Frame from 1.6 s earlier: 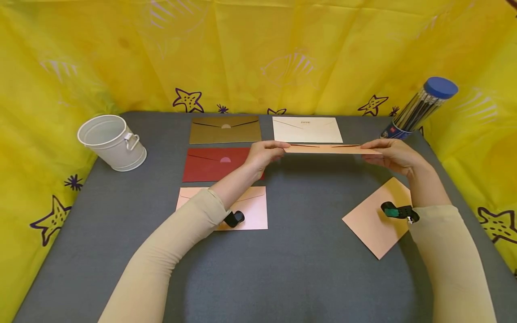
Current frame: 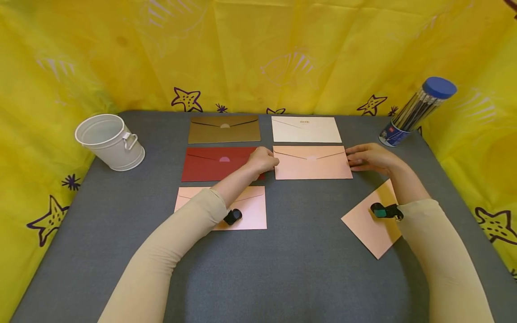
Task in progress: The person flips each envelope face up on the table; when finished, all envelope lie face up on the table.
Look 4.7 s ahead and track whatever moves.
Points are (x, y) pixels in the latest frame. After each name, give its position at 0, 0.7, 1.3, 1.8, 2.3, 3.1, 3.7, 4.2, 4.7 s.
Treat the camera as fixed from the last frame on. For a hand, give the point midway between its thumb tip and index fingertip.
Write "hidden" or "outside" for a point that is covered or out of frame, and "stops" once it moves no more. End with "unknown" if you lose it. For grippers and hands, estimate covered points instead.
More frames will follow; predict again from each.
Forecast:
peach envelope: (384, 217) (384, 217) (384, 217) (384, 217) (384, 217) (386, 213) (381, 196) (361, 171) (345, 156)
left hand: (273, 164) (285, 156) (349, 200) (358, 215) (353, 219) (352, 219) (347, 203) (324, 171) (306, 154)
right hand: (346, 153) (360, 150) (385, 159) (403, 172) (402, 179) (397, 183) (404, 166) unknown

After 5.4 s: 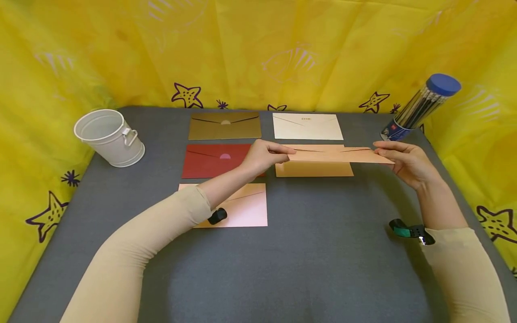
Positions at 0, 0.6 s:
peach envelope: (336, 154) (324, 174)
left hand: (290, 154) (279, 159)
right hand: (380, 148) (361, 162)

